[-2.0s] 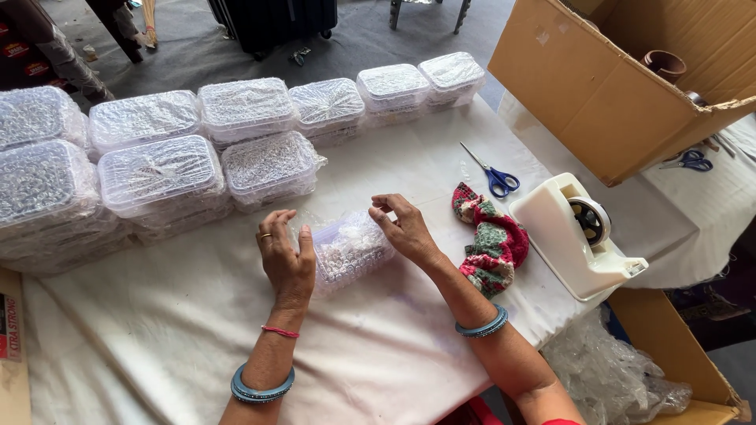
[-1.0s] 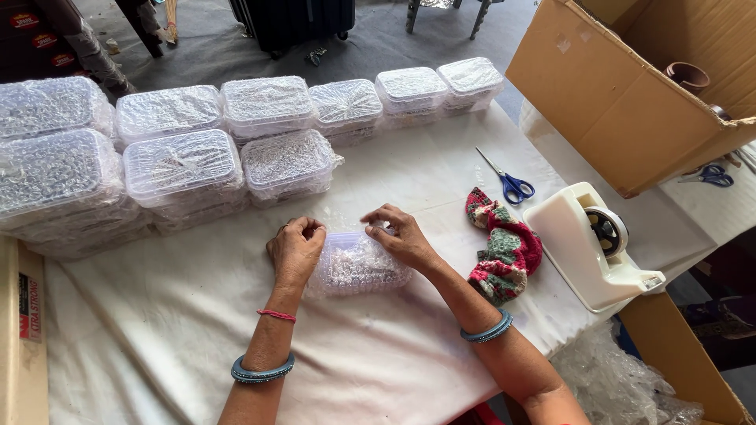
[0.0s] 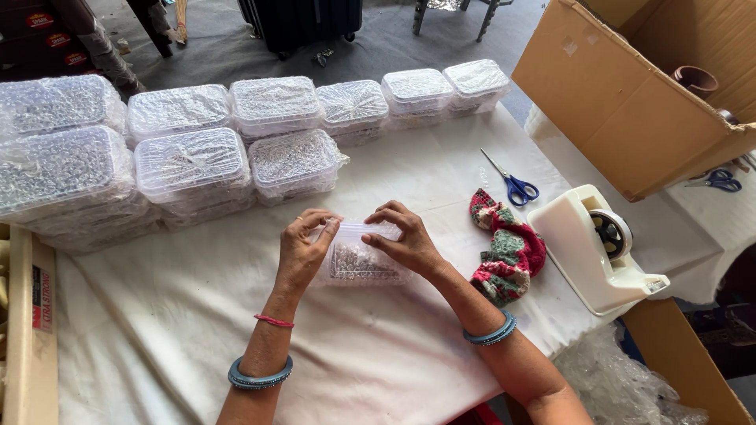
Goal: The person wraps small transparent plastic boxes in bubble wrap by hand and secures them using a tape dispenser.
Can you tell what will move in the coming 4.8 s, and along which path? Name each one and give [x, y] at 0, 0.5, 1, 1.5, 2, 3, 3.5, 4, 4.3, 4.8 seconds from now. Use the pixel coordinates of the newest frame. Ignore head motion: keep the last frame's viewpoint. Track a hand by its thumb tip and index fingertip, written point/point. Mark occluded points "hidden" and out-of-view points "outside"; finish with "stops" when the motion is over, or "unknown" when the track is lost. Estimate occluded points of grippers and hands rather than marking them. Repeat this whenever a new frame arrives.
left hand: [337, 221]/[341, 219] [362, 262]/[355, 245] [358, 253]/[358, 231] [359, 256]/[357, 210] [356, 251]/[364, 228] [363, 250]/[367, 233] stops
right hand: [363, 240]/[366, 222] [372, 223]/[375, 205] [381, 226]/[379, 222] [377, 232]/[378, 229] [377, 239]/[380, 232] [370, 239]/[378, 230] [375, 230]/[379, 224] [394, 220]/[395, 214] [379, 237]/[378, 230] [375, 240]/[374, 229]

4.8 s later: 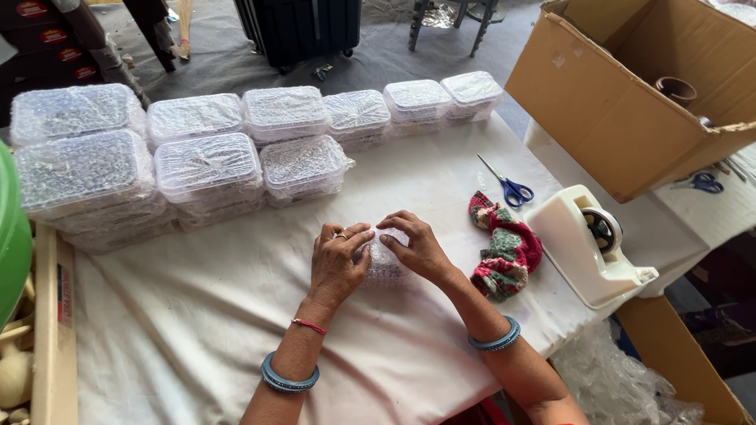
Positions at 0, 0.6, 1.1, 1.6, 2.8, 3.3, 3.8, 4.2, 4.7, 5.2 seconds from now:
strip of clear tape: hidden hidden hidden hidden [643, 286] [642, 288] [644, 284] [658, 280] [657, 278] [650, 271]
right hand: [380, 238]/[379, 228] [527, 258]/[529, 248] [597, 255]/[600, 252] [613, 256]/[608, 258] [653, 294]/[653, 296] [644, 291]/[642, 298] [643, 287]/[639, 290] [653, 282]/[661, 286] [653, 277]/[653, 281] [645, 274]/[641, 272]

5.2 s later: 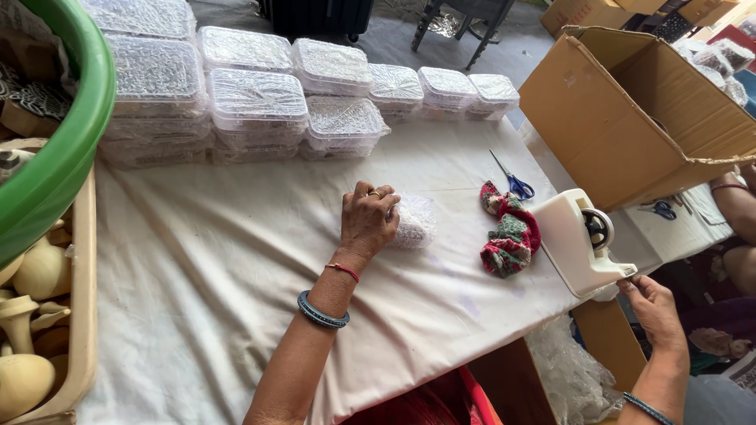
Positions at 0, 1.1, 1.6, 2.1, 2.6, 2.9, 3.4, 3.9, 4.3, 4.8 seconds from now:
strip of clear tape: [625, 279] [611, 277] [625, 267] [602, 289] [595, 298] [512, 255] [411, 210] [399, 205] [397, 217] [398, 225]
left hand: [395, 208]/[397, 201] [376, 213]/[383, 204] [375, 214]/[382, 204] [374, 214]/[381, 206] [378, 211]/[386, 199] [383, 211]/[389, 199] [387, 215]/[391, 201] [388, 213]/[391, 200] [389, 213]/[392, 200] [393, 208]/[393, 202]
right hand: [621, 280]/[617, 279] [616, 282]/[608, 281] [647, 281]/[637, 283] [615, 287]/[608, 285] [605, 302]/[601, 303] [518, 261]/[515, 259] [415, 207]/[413, 214] [425, 209]/[408, 202] [423, 223]/[406, 213] [422, 231]/[404, 222]

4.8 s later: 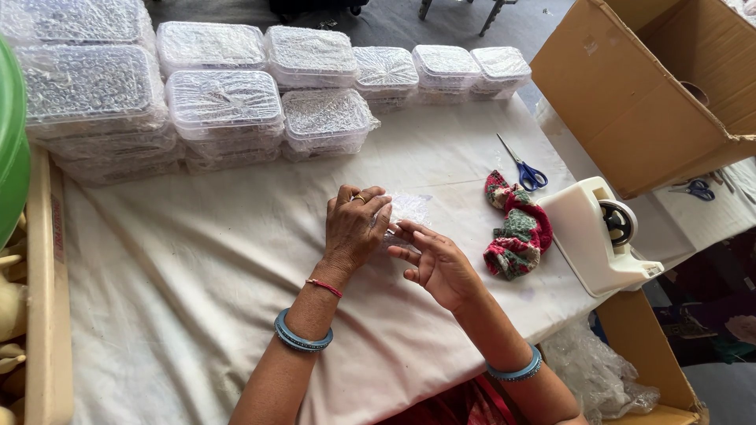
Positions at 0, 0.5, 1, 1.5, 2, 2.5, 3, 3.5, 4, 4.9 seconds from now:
small clear plastic box in bubble wrap: [397, 217] [396, 219] [396, 222] [395, 221] [394, 218] [395, 222] [386, 222] [380, 222] [372, 224] [378, 218]
left hand: [387, 208]/[388, 201] [405, 215]/[385, 205] [398, 220]/[384, 205] [397, 219]/[382, 203] [398, 218]/[383, 203] [394, 218]/[382, 203] [380, 201]/[379, 200] [351, 189]/[350, 174] [342, 193]/[324, 174] [360, 175]/[356, 177]
right hand: [420, 234]/[400, 222] [417, 237]/[396, 225] [420, 264]/[402, 249] [403, 246]/[409, 225] [393, 246]/[393, 239] [406, 273]/[404, 263] [411, 210]/[408, 198] [406, 196]/[404, 184] [395, 204]/[399, 188] [391, 213]/[399, 182]

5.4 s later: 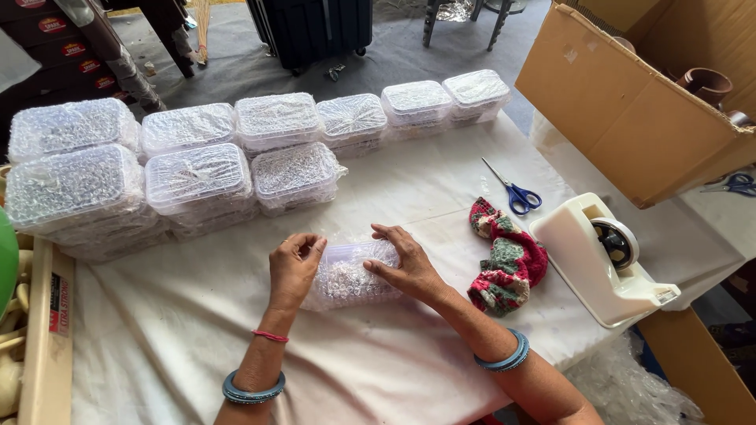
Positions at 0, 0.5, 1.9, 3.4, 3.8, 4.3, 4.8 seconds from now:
left hand: [324, 241]/[321, 241] [316, 238]/[309, 249] [313, 254]/[289, 226] [354, 277]/[348, 253] [354, 261]/[345, 238] [346, 258]/[326, 239] [348, 258]/[321, 240]
right hand: [365, 265]/[374, 226] [364, 266]/[370, 230] [360, 264]/[371, 225] [360, 267]/[372, 223] [361, 267]/[373, 226] [361, 267]/[372, 227] [370, 251]/[372, 235]

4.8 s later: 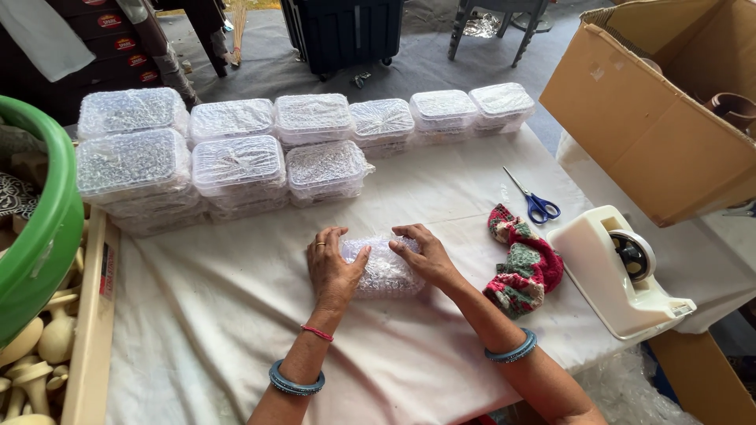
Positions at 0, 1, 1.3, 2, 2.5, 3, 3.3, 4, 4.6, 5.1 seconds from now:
small clear plastic box in bubble wrap: [379, 267] [379, 267] [380, 267] [378, 264] [375, 270] [373, 275] [375, 270] [378, 270] [367, 277] [365, 271]
left hand: [369, 249]/[344, 230] [368, 250]/[348, 238] [369, 250]/[351, 238] [368, 248]/[350, 238] [370, 254]/[350, 239] [366, 254]/[345, 241] [367, 251]/[345, 239] [365, 250]/[344, 239] [356, 259]/[338, 247] [355, 254]/[335, 242]
right hand: [390, 244]/[393, 230] [384, 225]/[385, 222] [387, 224]/[391, 221] [387, 230]/[388, 232] [407, 279]/[404, 252] [574, 287]/[573, 277] [569, 271]/[569, 260] [495, 270]/[505, 276] [676, 278]/[681, 274] [662, 283]/[664, 282]

